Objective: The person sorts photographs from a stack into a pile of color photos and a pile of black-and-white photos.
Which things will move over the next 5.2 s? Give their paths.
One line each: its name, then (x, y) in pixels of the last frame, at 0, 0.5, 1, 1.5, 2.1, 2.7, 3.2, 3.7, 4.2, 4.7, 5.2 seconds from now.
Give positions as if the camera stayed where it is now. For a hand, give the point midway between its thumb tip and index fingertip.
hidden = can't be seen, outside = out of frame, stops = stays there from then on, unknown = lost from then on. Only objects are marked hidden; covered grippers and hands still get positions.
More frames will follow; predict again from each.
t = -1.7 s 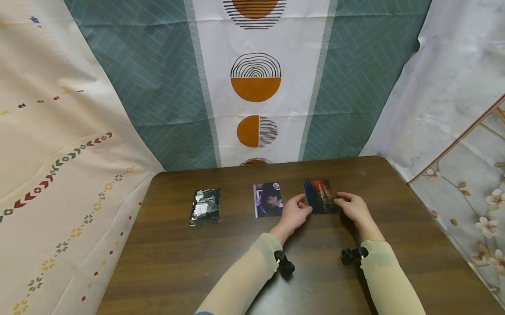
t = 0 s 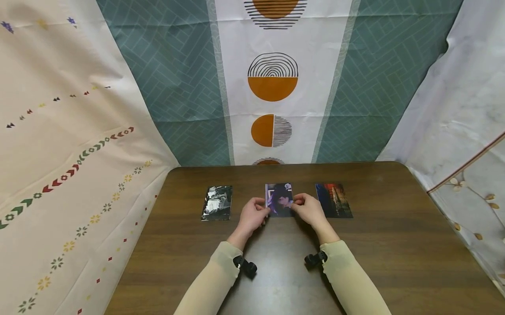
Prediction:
purple portrait photo: (279, 199) (279, 200) (279, 200) (279, 199) (279, 199) (278, 199) (279, 199) (284, 198) (296, 198) (314, 197) (327, 196)
left hand: (265, 206) (265, 206) (266, 206) (266, 206) (265, 206) (265, 206) (266, 206) (271, 204) (283, 203) (299, 203) (312, 203)
right hand: (291, 202) (291, 203) (291, 204) (290, 203) (290, 202) (290, 203) (290, 203) (296, 202) (309, 201) (326, 201) (339, 201)

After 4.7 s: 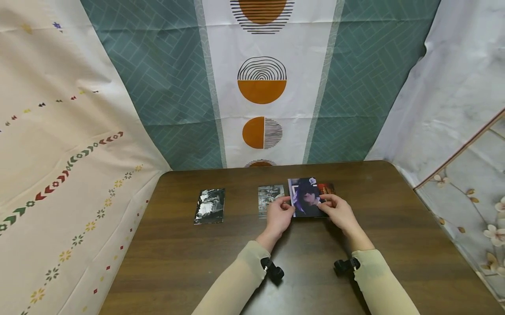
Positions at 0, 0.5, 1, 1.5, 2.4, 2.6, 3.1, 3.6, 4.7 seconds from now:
purple portrait photo: (305, 197) (317, 196) (323, 197) stops
left hand: (291, 203) (304, 203) (309, 204) (311, 204) (314, 208) (314, 207) (313, 209) (313, 207) (307, 205)
right hand: (317, 201) (330, 200) (335, 201) stops

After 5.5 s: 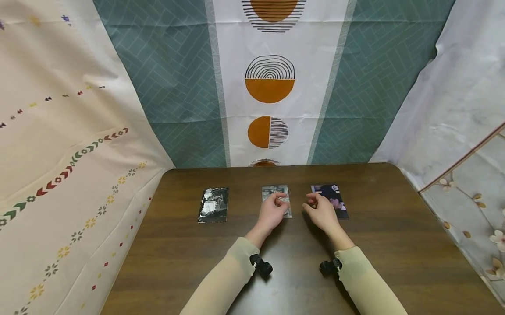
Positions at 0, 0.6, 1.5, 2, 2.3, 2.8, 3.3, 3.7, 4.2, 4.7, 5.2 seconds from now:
left hand: (286, 201) (266, 203) (262, 206) (262, 207) (262, 207) (262, 207) (263, 207) (262, 207) (262, 207) (263, 206) (259, 203)
right hand: (303, 201) (287, 205) (286, 203) stops

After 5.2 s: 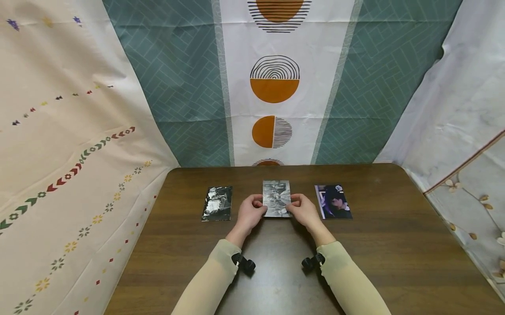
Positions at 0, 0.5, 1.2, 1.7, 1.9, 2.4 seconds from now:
light gray black-and-white photo: (277, 199) (260, 199) (222, 198) (218, 202) stops
left hand: (262, 203) (246, 201) (208, 202) (204, 205) stops
right hand: (287, 202) (270, 203) (232, 202) (226, 206) stops

